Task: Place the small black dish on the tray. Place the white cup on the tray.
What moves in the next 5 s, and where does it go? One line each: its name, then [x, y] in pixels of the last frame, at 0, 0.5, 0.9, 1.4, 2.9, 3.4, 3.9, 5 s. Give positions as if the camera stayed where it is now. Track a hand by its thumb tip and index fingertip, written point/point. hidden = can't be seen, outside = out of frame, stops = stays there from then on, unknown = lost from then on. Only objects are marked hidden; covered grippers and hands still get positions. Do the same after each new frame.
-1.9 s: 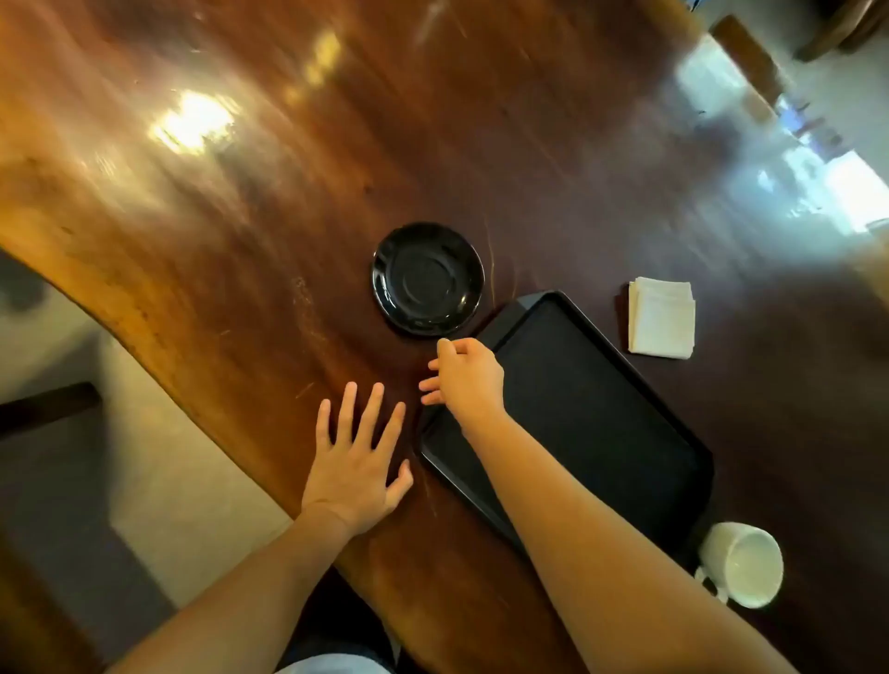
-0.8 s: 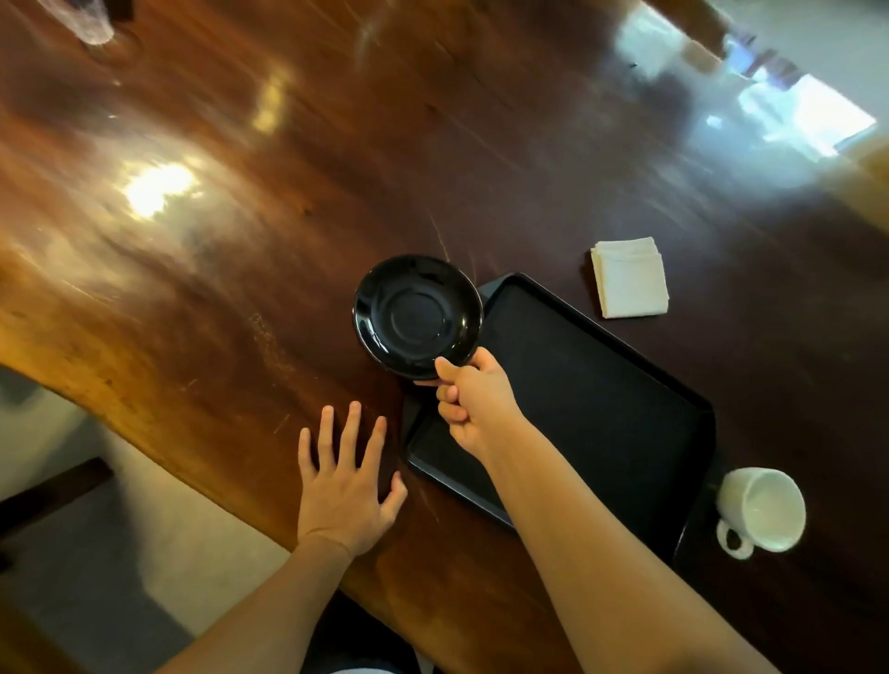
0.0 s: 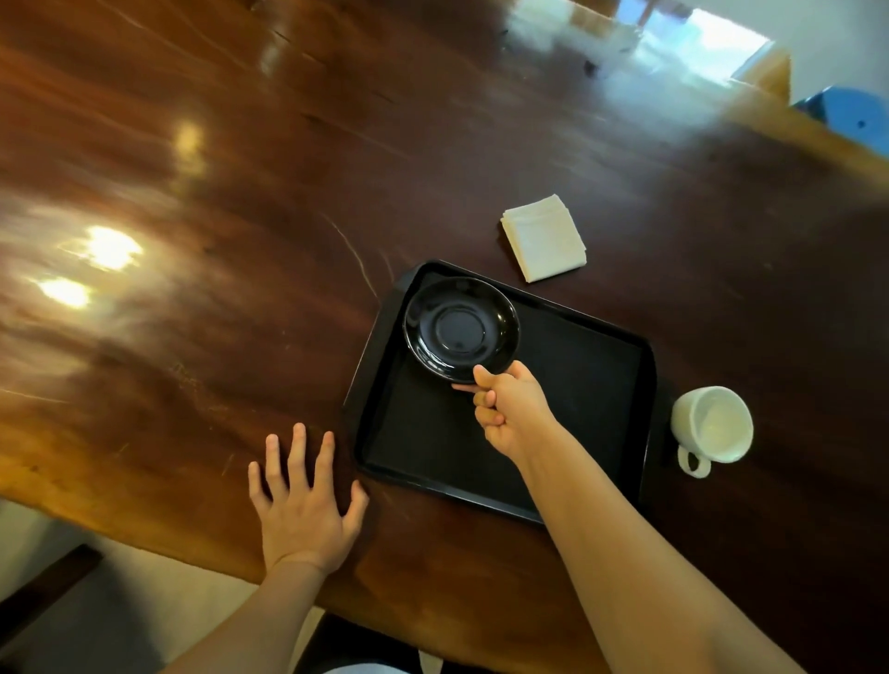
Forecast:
white cup: [713, 425] [713, 425] [713, 425] [713, 425] [713, 425] [713, 425] [716, 424] [671, 386]
left hand: [357, 483]/[324, 441] [357, 483]/[323, 440] [356, 484]/[324, 440] [356, 483]/[322, 440] [486, 525]/[432, 515] [481, 523]/[435, 510] stops
right hand: [478, 376]/[478, 367] [479, 375]/[480, 368] [470, 381]/[474, 384] [472, 383]/[478, 387] [758, 487]/[738, 492] [706, 462]/[690, 468] [709, 450]/[685, 462] [667, 421]/[654, 436]

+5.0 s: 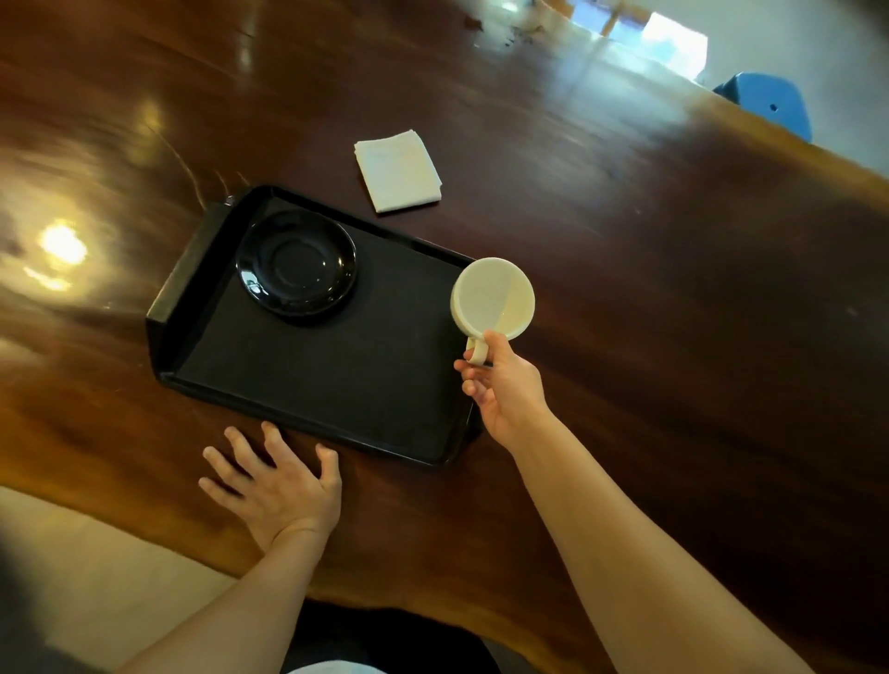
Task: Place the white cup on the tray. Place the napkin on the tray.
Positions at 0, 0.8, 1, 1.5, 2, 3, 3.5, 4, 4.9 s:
white cup: [492, 300] [429, 294] stops
folded white napkin: [397, 172] [397, 172] [397, 172] [397, 172] [397, 172] [399, 165] [388, 170] [370, 305] [338, 376]
right hand: [485, 335]/[472, 350] [423, 326]/[404, 348] [425, 328]/[405, 349] [486, 300]/[491, 313] [411, 191]/[429, 181] [406, 188]/[425, 175] [409, 193]/[414, 170] [397, 323]/[404, 287] [357, 383]/[363, 364]

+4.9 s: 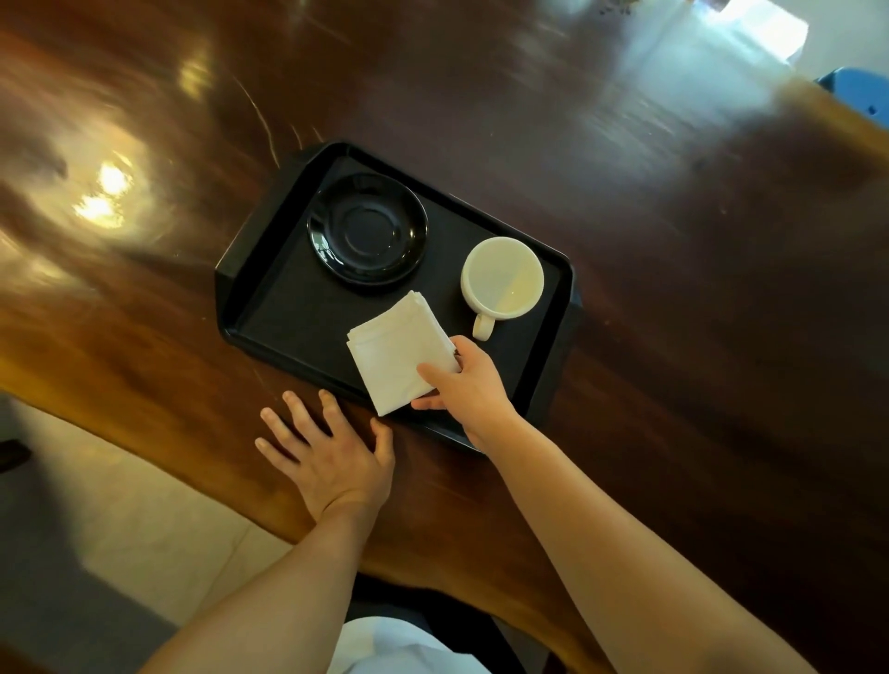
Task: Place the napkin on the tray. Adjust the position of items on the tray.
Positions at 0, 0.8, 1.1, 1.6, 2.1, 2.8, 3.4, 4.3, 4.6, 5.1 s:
white cup: [501, 279] [501, 279] [501, 279] [501, 279] [504, 278] [533, 272] [545, 275] stops
right hand: [420, 362]/[428, 343] [446, 373]/[455, 364] [457, 369]/[458, 368] [474, 366]/[471, 369] [479, 327]/[474, 329] [507, 324]/[504, 322] [521, 324]/[517, 325] [427, 307]/[423, 312] [397, 286]/[392, 291] [393, 285]/[389, 286]

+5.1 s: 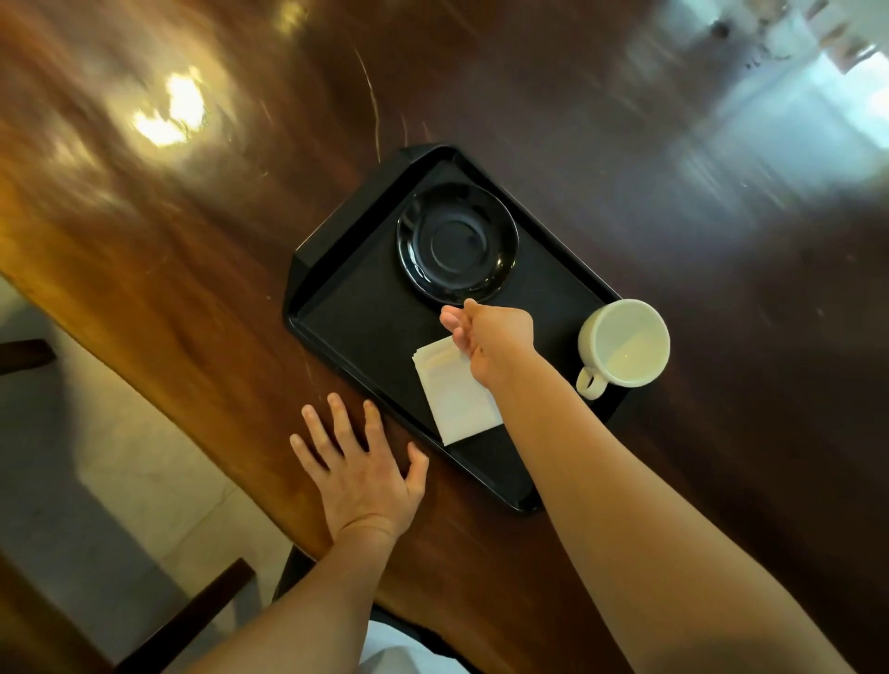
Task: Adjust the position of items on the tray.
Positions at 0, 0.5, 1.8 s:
small black dish: [457, 243] [455, 224] [459, 221]
right hand: [466, 310]/[458, 308] [462, 293]/[455, 294] [491, 386]/[503, 392]

